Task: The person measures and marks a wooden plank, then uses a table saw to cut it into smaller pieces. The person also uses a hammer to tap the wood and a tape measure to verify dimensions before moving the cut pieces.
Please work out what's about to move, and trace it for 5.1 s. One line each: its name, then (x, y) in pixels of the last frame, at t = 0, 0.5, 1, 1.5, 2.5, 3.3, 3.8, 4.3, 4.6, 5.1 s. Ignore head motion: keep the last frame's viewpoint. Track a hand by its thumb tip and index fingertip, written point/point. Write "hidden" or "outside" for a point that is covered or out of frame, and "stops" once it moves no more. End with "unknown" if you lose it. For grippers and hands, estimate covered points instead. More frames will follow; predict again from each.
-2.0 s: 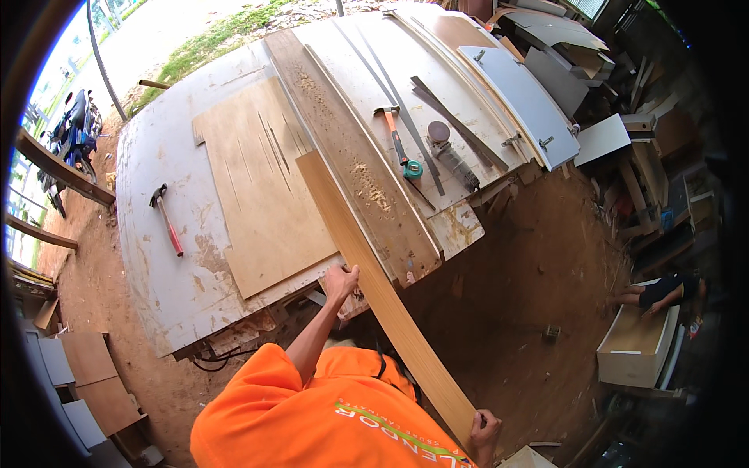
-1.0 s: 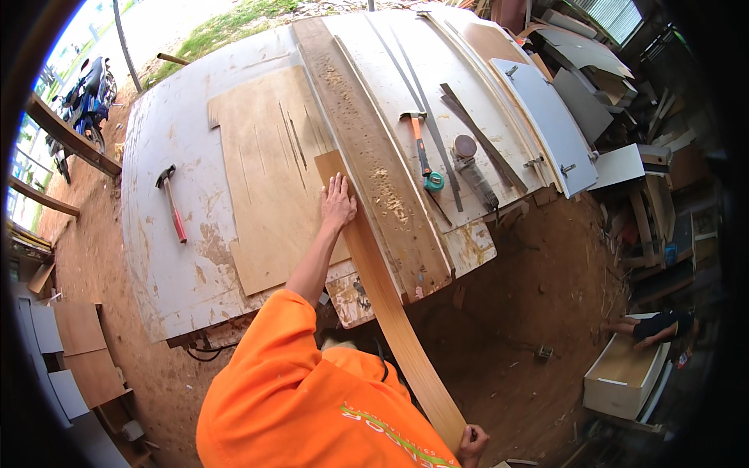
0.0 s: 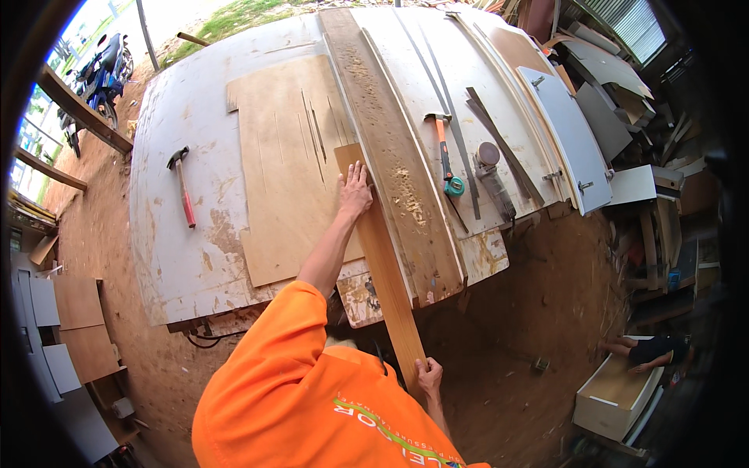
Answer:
wide wood-grain laminate strip: (383, 267) (381, 258) (381, 258) (381, 257) (378, 250) (377, 250) (376, 247) stops
left hand: (370, 185)/(363, 164) (365, 174)/(360, 154) (363, 180)/(360, 159) (366, 187)/(360, 165) (366, 178)/(358, 159) (361, 172)/(356, 152) (362, 166)/(355, 148) unknown
right hand: (418, 360)/(424, 369) (420, 351)/(428, 364) (418, 346)/(425, 359) (416, 344)/(424, 358) (412, 328)/(418, 341) (418, 368)/(423, 376) (419, 369)/(423, 377) (419, 362)/(421, 370) (415, 351)/(418, 358) (412, 354)/(413, 357)

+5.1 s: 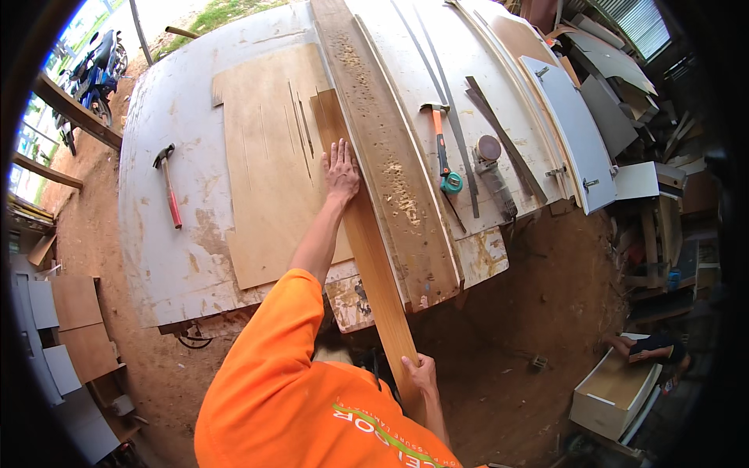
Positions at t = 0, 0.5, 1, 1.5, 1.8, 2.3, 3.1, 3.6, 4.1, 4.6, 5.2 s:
wide wood-grain laminate strip: (367, 243) (366, 240) (364, 238) (363, 233) (361, 228) (363, 230) (359, 214) (355, 205) (355, 202) (355, 202) (350, 181)
right hand: (405, 358)/(407, 361) (404, 351)/(407, 357) (404, 345)/(404, 351) (398, 326)/(399, 331) (395, 318)/(397, 325) (409, 367)/(409, 369) (403, 345)/(403, 348) (393, 317)/(394, 321) (406, 354)/(406, 355) (398, 357)/(396, 353) (394, 337)/(392, 334)

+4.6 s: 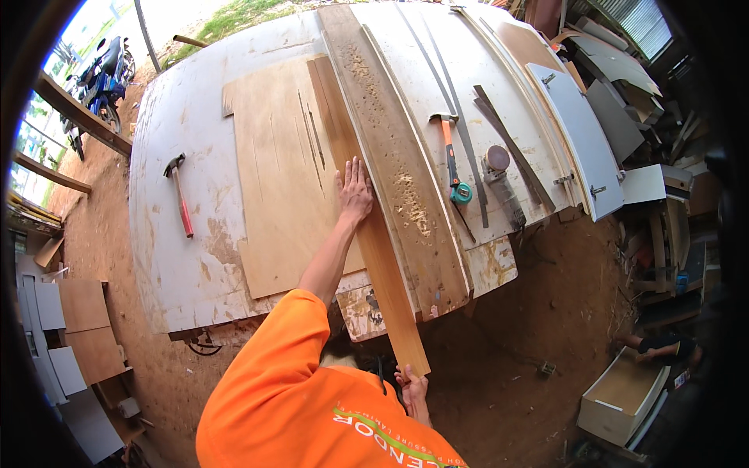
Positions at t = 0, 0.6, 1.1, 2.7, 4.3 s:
wide wood-grain laminate strip: (366, 213) (361, 192) (354, 177) (341, 135) (327, 88)
left hand: (368, 180)/(359, 160) (367, 185)/(361, 165) (372, 214)/(363, 188) (354, 207)/(345, 182) (364, 206)/(363, 179)
right hand: (408, 365)/(406, 362) (404, 345)/(403, 342) (398, 325)/(400, 323) (365, 251)/(365, 250) (382, 198)/(380, 183)

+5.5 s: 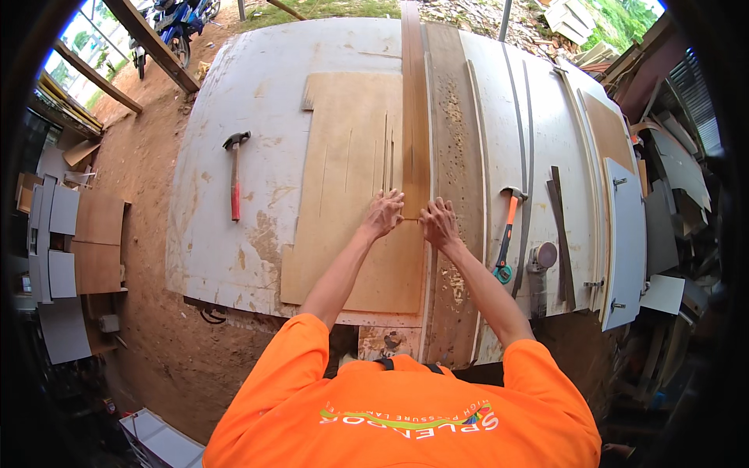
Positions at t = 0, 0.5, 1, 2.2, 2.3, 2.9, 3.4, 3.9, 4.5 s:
wide wood-grain laminate strip: (415, 111) (415, 100) (420, 95) (419, 79) (419, 78) (417, 71) (419, 39) (447, 53) (624, 151)
left hand: (401, 219)/(402, 205) (402, 203)/(403, 190) (402, 190)/(403, 177) (371, 182)/(372, 167) (348, 199)/(346, 184) (253, 320)/(256, 325) (252, 321)/(259, 317) (255, 341)/(262, 342) (294, 294)/(295, 291)
right hand: (423, 219)/(427, 216) (424, 203)/(428, 199) (425, 190)/(429, 186) (428, 154)/(430, 149) (429, 150)/(430, 141) (432, 134)/(415, 121) (428, 114)/(430, 101) (469, 78)/(473, 78) (569, 322)/(572, 300)

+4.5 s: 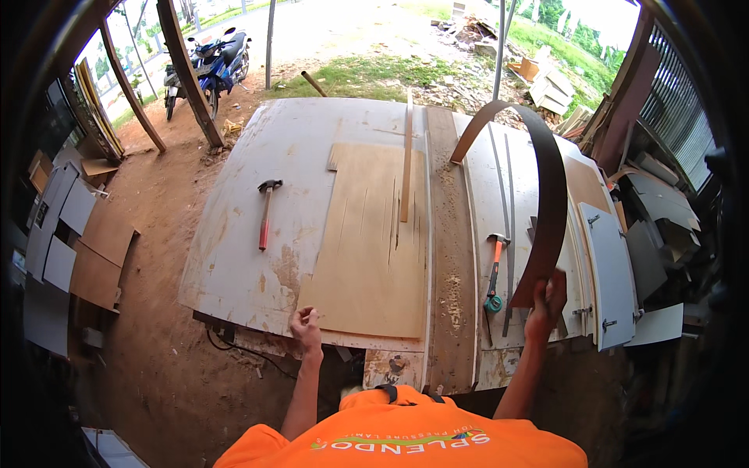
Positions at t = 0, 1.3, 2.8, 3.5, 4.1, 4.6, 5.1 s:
left hand: (312, 310)/(312, 308) outside (102, 432)/(104, 432) (79, 416)/(76, 414) (81, 426)/(85, 430) unknown
right hand: (543, 278)/(543, 267) outside unknown

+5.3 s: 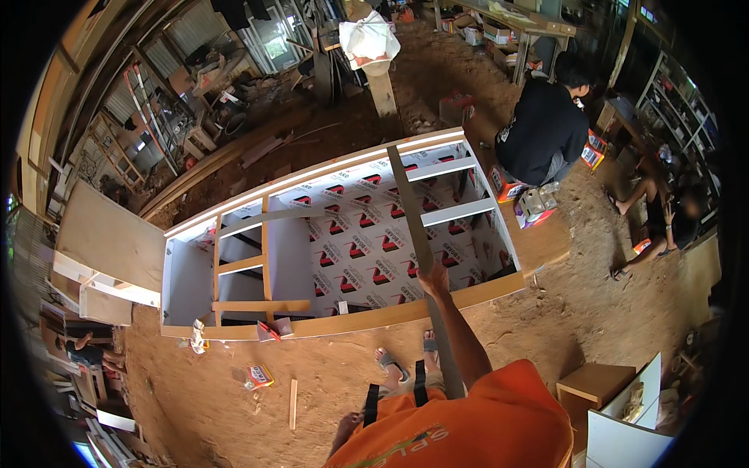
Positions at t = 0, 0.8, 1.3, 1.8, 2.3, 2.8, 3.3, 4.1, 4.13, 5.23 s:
wide wood-grain laminate strip: (423, 252) (417, 246) (419, 244) (449, 268) stops
left hand: (362, 416)/(356, 415) (348, 415)/(347, 415) (347, 414)/(343, 413) (329, 395)/(333, 396) (284, 440)/(286, 438) (294, 456)/(301, 457) outside outside/(237, 467) outside outside
right hand: (417, 270)/(429, 258) (421, 289)/(438, 277) (427, 294)/(443, 281) (402, 352)/(405, 340) (311, 342)/(315, 343) (229, 420)/(231, 418) (246, 410)/(250, 410) (282, 466)/(286, 461) (286, 467)/(290, 463) outside

